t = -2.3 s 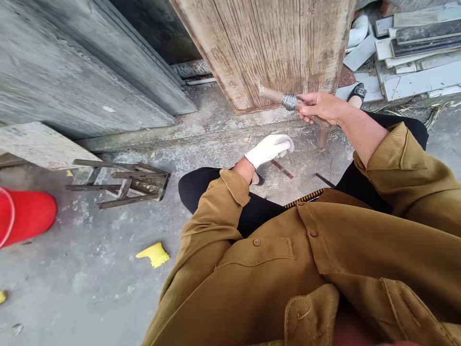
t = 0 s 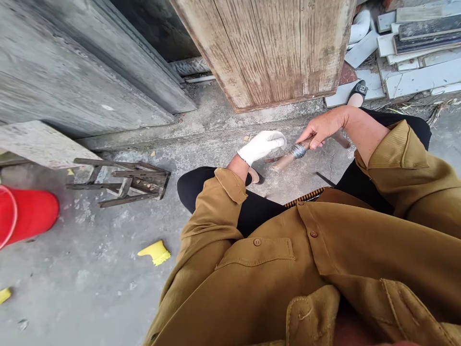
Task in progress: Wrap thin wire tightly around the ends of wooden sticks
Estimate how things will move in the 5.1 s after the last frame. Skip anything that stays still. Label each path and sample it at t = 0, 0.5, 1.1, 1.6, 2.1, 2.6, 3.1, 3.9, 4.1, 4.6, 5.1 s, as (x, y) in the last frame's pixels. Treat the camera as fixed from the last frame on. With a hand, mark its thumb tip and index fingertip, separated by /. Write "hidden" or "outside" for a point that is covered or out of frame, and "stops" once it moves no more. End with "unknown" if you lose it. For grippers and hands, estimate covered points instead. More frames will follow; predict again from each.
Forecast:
forked wooden stick with wire coil: (302, 148) (294, 102) (297, 138) (307, 141) (300, 149) (294, 107) (302, 161) (307, 168) (311, 149) (307, 143) (307, 149)
short dark wooden stick: (274, 160) (276, 162) (266, 165) (273, 167) (272, 159) (278, 164) (279, 172) (280, 184) (281, 174) (285, 180) (289, 186)
left hand: (287, 143)/(282, 147) (292, 142)/(290, 149) (284, 137)/(280, 142) (293, 149)/(289, 155) (285, 136)/(280, 144) (288, 145)/(284, 151) unknown
right hand: (309, 154)/(298, 151) (295, 111)/(290, 115) (301, 143)/(299, 142) (312, 142)/(314, 142) (308, 152)/(311, 150) (297, 119)/(298, 117) (307, 167)/(310, 167) (312, 173)/(316, 172) (306, 159)/(315, 160) (310, 149)/(313, 145) (307, 157)/(312, 156)

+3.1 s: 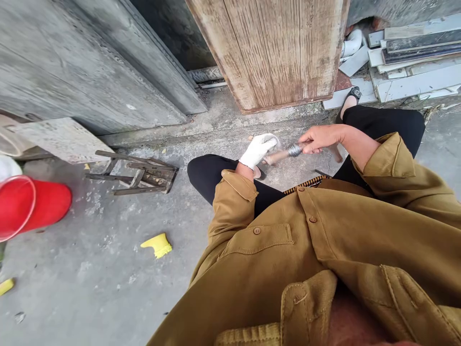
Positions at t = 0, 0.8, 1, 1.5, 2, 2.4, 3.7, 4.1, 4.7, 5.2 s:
forked wooden stick with wire coil: (297, 149) (302, 158) (304, 137) (303, 138) (301, 137) (304, 145) (301, 148) (301, 118) (299, 135) (303, 149)
short dark wooden stick: (277, 160) (278, 172) (279, 162) (282, 168) (286, 173) (288, 177) hidden (290, 170) (276, 173) (288, 171)
right hand: (301, 154)/(305, 155) (307, 162)/(311, 162) (300, 144)/(308, 147) (306, 142)/(309, 140) (301, 144)/(306, 145) (310, 147)/(313, 146) (303, 153)/(309, 151) (300, 126)/(303, 128) (299, 141)/(304, 142) (309, 151)/(310, 150)

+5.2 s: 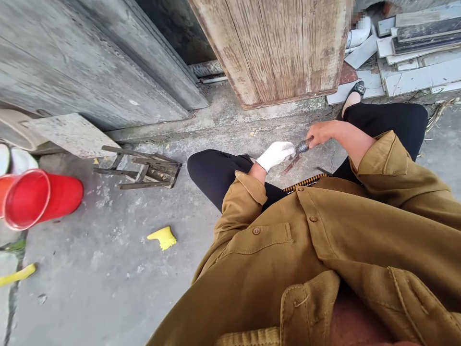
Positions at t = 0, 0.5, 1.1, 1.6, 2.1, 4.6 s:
forked wooden stick with wire coil: (305, 145) (311, 149) (302, 101) (307, 146) (302, 112) (301, 131)
right hand: (311, 147)/(312, 147) (317, 154)/(318, 151) (297, 105)/(306, 113) (313, 149)/(312, 149) (301, 118)/(306, 120) (303, 140)/(303, 138)

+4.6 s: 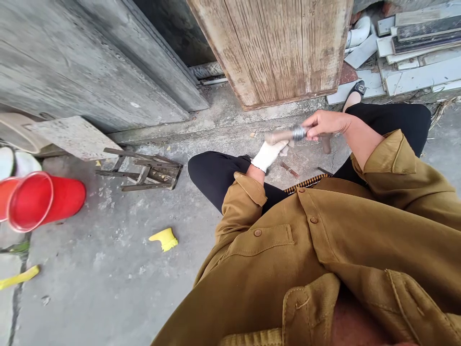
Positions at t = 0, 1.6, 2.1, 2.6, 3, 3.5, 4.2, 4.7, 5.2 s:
forked wooden stick with wire coil: (301, 132) (307, 152) (300, 105) (309, 157) (302, 104) (305, 151) (305, 107) (302, 142) (303, 111)
short dark wooden stick: (290, 170) (286, 160) (297, 159) (295, 161) (290, 159) (291, 159) stops
left hand: (294, 136)/(290, 144) (295, 146)/(289, 150) (299, 143)/(295, 150) (298, 152)/(294, 156) (297, 141)/(294, 149) unknown
right hand: (303, 140)/(304, 139) (312, 157)/(312, 156) (295, 115)/(298, 120) (315, 161)/(314, 159) (297, 112)/(301, 121) (311, 157)/(311, 157) (302, 117)/(308, 119) (306, 148)/(305, 148) (303, 121)/(306, 122)

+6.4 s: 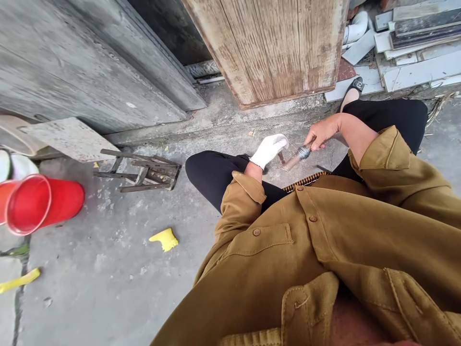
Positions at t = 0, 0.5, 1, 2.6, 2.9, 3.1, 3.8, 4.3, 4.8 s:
forked wooden stick with wire coil: (306, 151) (297, 114) (305, 150) (295, 118) (299, 113) (308, 143) (297, 121) (299, 106) (293, 125)
short dark wooden stick: hidden (288, 162) (287, 161) (284, 152) (285, 162) (285, 168) (287, 158) (298, 145) hidden
right hand: (311, 155)/(312, 153) (295, 120)/(299, 125) (309, 154)/(309, 153) (296, 127)/(303, 126) (299, 121)/(303, 121) (311, 146)/(312, 144) (299, 128)/(304, 129) (295, 113)/(305, 119) (294, 132)/(299, 132)

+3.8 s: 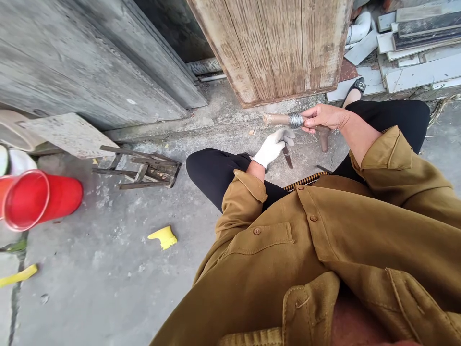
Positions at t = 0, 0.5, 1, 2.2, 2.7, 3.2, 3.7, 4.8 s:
forked wooden stick with wire coil: (299, 120) (301, 106) (295, 125) (308, 140) (301, 103) (299, 130) (305, 144) (285, 112)
short dark wooden stick: (287, 158) (298, 144) hidden (287, 166) (287, 168) (283, 163) (279, 158) (274, 160)
left hand: (285, 147)/(293, 139) (287, 149)/(290, 145) (286, 133)/(288, 136) (290, 144)/(290, 146) (297, 138)/(292, 145) unknown
right hand: (300, 128)/(306, 129) (297, 112)/(306, 118) (295, 132)/(301, 132) (310, 144)/(311, 142) (297, 114)/(299, 118) (299, 137)/(299, 137) (311, 145)/(305, 143) (286, 125)/(288, 124)

